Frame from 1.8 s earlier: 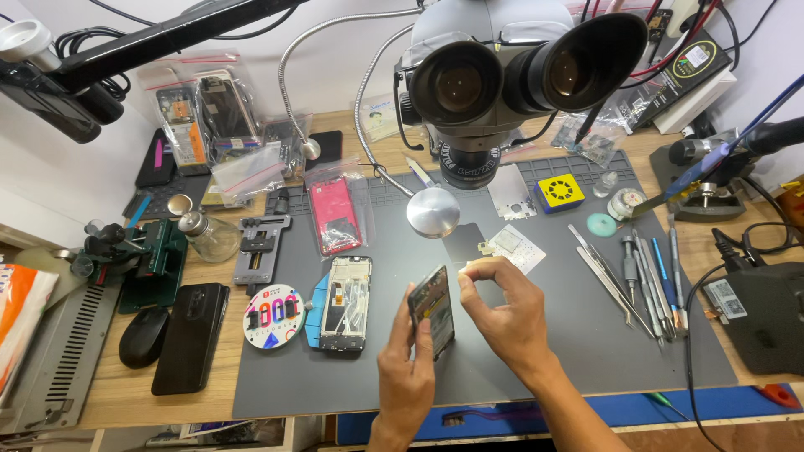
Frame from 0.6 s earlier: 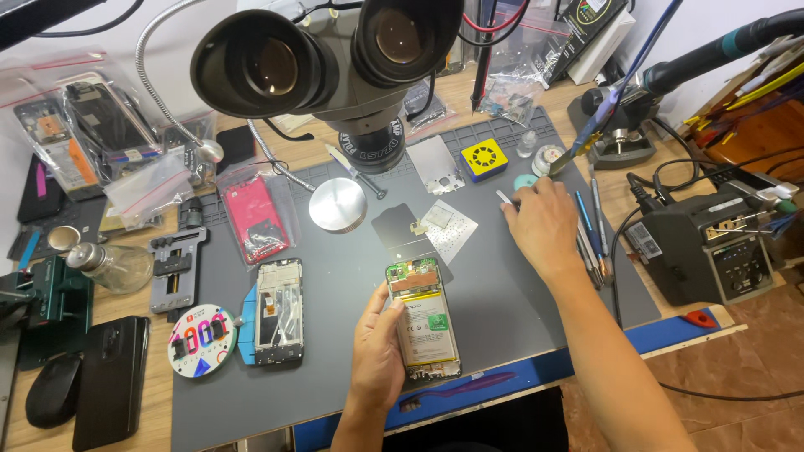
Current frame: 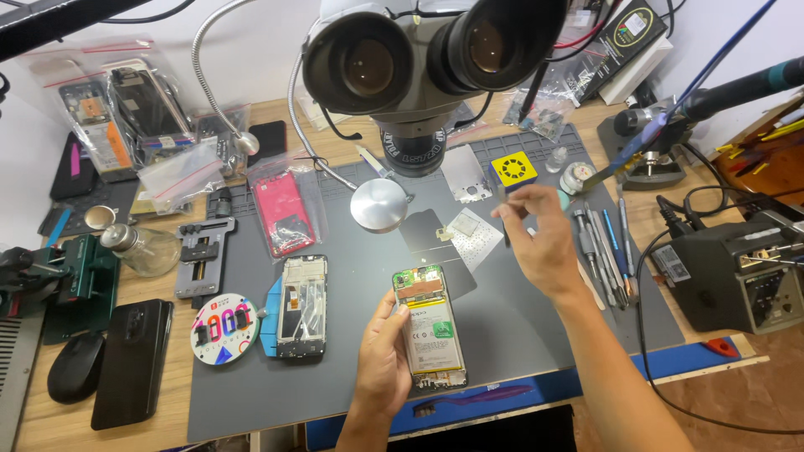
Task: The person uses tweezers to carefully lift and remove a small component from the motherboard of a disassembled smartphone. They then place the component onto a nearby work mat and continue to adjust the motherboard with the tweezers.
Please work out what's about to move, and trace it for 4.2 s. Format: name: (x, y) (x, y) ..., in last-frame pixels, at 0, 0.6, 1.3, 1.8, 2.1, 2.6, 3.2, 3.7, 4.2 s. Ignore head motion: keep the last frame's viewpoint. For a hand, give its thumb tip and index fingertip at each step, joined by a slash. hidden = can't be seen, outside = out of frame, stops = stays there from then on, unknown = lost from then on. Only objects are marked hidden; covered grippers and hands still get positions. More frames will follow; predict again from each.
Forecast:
opened smartphone with exposed battery and motherboard: (428, 326) (417, 325) (419, 323) (414, 323) stops
thin black and silver pry tool: (516, 212) (480, 278) (467, 283) (492, 268) (482, 269) (491, 254) (468, 286) (453, 293) (463, 282)
left hand: (405, 308)/(411, 282) (393, 308)/(403, 281) (400, 316)/(400, 283) (394, 314)/(393, 283) (398, 317)/(398, 285) (397, 312)/(398, 282) (393, 311)/(394, 283) (395, 313)/(394, 283) (388, 312)/(392, 286)
right hand: (506, 210)/(515, 201) (465, 279)/(452, 275) (446, 288)/(455, 281) (487, 274)/(466, 299) (473, 279)/(463, 310) (482, 260)/(471, 292) (450, 284)/(437, 278) (440, 290)/(431, 278) (441, 279)/(427, 288)

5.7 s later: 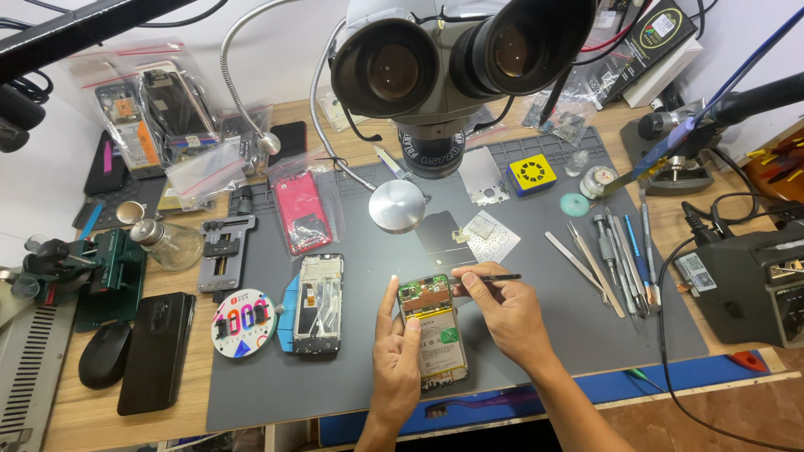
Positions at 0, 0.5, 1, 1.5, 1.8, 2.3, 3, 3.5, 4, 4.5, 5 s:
opened smartphone with exposed battery and motherboard: (432, 330) (435, 338) (432, 337) (437, 330) (440, 326) (429, 299) (414, 325) (422, 335) (421, 337) (414, 327) (422, 341)
thin black and silver pry tool: (489, 277) (488, 282) (520, 265) (490, 292) (492, 292) (496, 292) (483, 333) (513, 281) (524, 283) stops
left hand: (415, 321)/(391, 278) (414, 324)/(401, 285) (411, 323)/(397, 282) (420, 316)/(412, 280) (432, 313)/(429, 295) (420, 310)/(427, 298) (414, 340)/(404, 324) (416, 346)/(405, 336) (416, 347)/(409, 336) (411, 339)/(412, 324) (418, 347)/(405, 349)
right hand: (469, 276)/(452, 280) (466, 284)/(451, 287) (522, 268)/(493, 265) (463, 291)/(456, 292) (466, 289)/(459, 293) (469, 289)/(463, 291) (470, 320)/(447, 324) (500, 289)/(498, 272) (566, 276)/(559, 265) (596, 273)/(597, 275) (583, 267)/(585, 261)

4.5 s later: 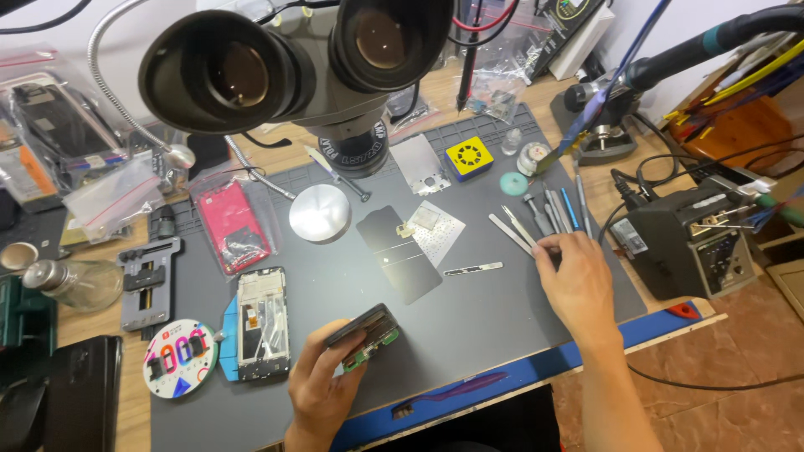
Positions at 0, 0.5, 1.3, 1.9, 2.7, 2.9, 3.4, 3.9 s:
opened smartphone with exposed battery and motherboard: (362, 336) (370, 351) (330, 334) (336, 333) (319, 350) (318, 349) (322, 341) (312, 338)
long straight metal tweezers: (520, 229) (520, 229) (484, 230) (343, 367) (331, 383) (336, 321) (423, 322) (378, 401)
left hand: (361, 349)/(359, 334) (368, 357)/(350, 365) (336, 340)/(318, 357) (348, 345)/(325, 344) (359, 360)/(295, 324) (358, 356)/(287, 331) (360, 351)/(295, 320) (350, 347)/(285, 317)
right hand: (541, 251)/(542, 252) (528, 246)/(531, 240) (518, 218)/(521, 216) (353, 367)/(354, 344) (351, 363)/(348, 351) (413, 311)/(405, 258) (454, 325)/(436, 300) (377, 379)/(368, 363)

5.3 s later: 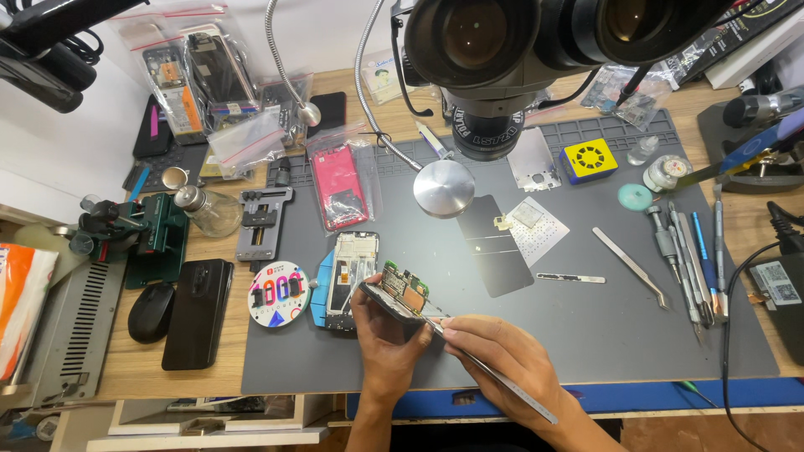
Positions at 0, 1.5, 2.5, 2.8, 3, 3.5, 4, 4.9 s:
opened smartphone with exposed battery and motherboard: (398, 304) (400, 301) (402, 300) (402, 300) (402, 300) (403, 300) (402, 300) (427, 283)
long straight metal tweezers: (492, 372) (497, 369) (500, 364) (500, 364) (500, 364) (500, 364) (500, 364) (530, 312)
left hand: (431, 323)/(380, 278) (434, 323)/(383, 277) (436, 321)/(385, 276) (437, 319)/(385, 275) (437, 319)/(385, 274) (438, 319)/(386, 274) (438, 320)/(385, 275) (459, 301)/(403, 260)
right hand: (452, 349)/(446, 333) (454, 349)/(451, 332) (459, 345)/(455, 331) (460, 344)/(456, 330) (460, 344)/(456, 330) (460, 345)/(456, 331) (461, 344)/(457, 330) (493, 307)/(488, 296)

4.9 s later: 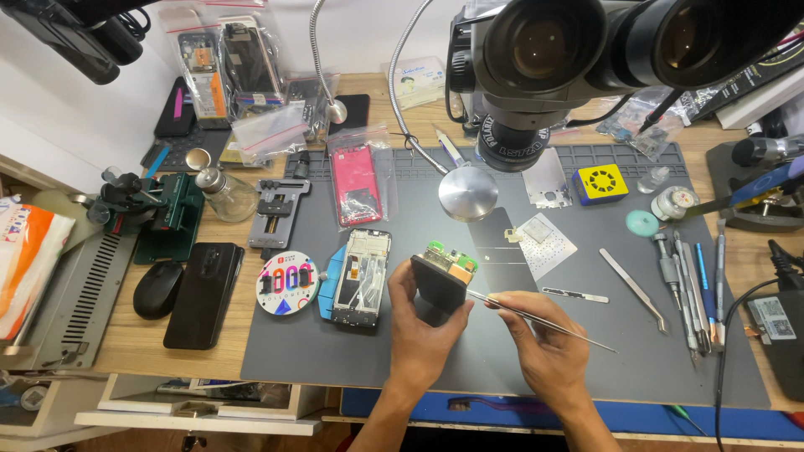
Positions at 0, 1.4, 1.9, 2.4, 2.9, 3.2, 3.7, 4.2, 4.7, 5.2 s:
opened smartphone with exposed battery and motherboard: (441, 284) (444, 281) (445, 281) (445, 281) (446, 281) (446, 281) (445, 281) (427, 317) (428, 333) (442, 326)
long straight metal tweezers: (540, 320) (543, 318) (544, 319) (545, 318) (546, 318) (546, 318) (547, 322) (639, 345) (580, 324) (524, 320)
left hand: (470, 305)/(419, 259) (471, 303)/(422, 258) (472, 303)/(423, 259) (472, 303)/(423, 259) (473, 303)/(424, 257) (473, 303)/(424, 258) (473, 303)/(424, 259) (418, 323)/(427, 270) (402, 327)/(433, 286) (418, 313)/(456, 281)
right hand: (504, 312)/(501, 302) (507, 310)/(503, 298) (507, 311)/(503, 298) (507, 310)/(504, 298) (508, 310)/(504, 298) (509, 310)/(505, 298) (508, 316)/(507, 298) (618, 330)/(583, 337) (566, 317)/(538, 314) (495, 310)/(485, 296)

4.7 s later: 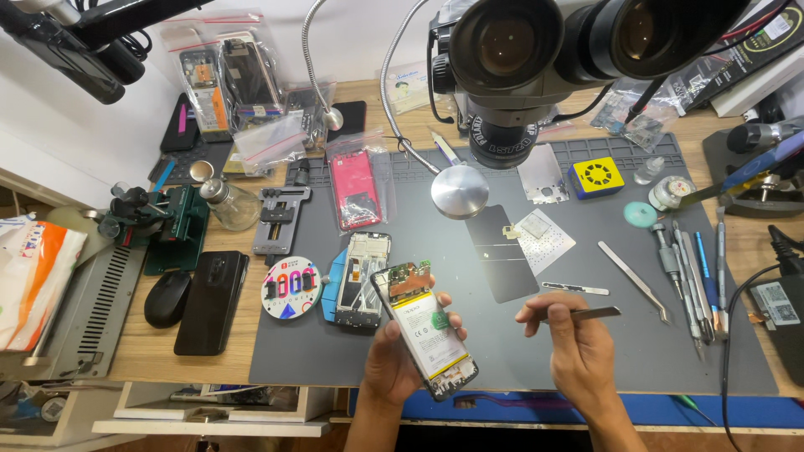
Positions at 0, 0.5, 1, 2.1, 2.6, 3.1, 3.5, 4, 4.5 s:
opened smartphone with exposed battery and motherboard: (425, 329) (438, 322) (437, 321) (436, 333) (434, 335) (431, 336) (435, 347) (432, 351) (446, 355)
long straight metal tweezers: (573, 315) (517, 313) (476, 342) (508, 306) (489, 301) (489, 304) (480, 310) (476, 324) (474, 328)
left hand: (398, 324)/(429, 284) (413, 310)/(451, 278) (432, 321)/(448, 288) (409, 320)/(453, 292) (410, 324)/(452, 300) (420, 333)/(447, 295) (421, 342)/(455, 306) (420, 338)/(461, 309) (440, 367)/(462, 314)
right hand: (559, 309)/(532, 307) (490, 305)/(479, 291) (485, 310)/(459, 291) (479, 298)/(462, 264) (476, 298)/(463, 293) (478, 304)/(454, 274) (476, 317)/(469, 307) (476, 328)/(472, 314) (468, 321)/(457, 313)

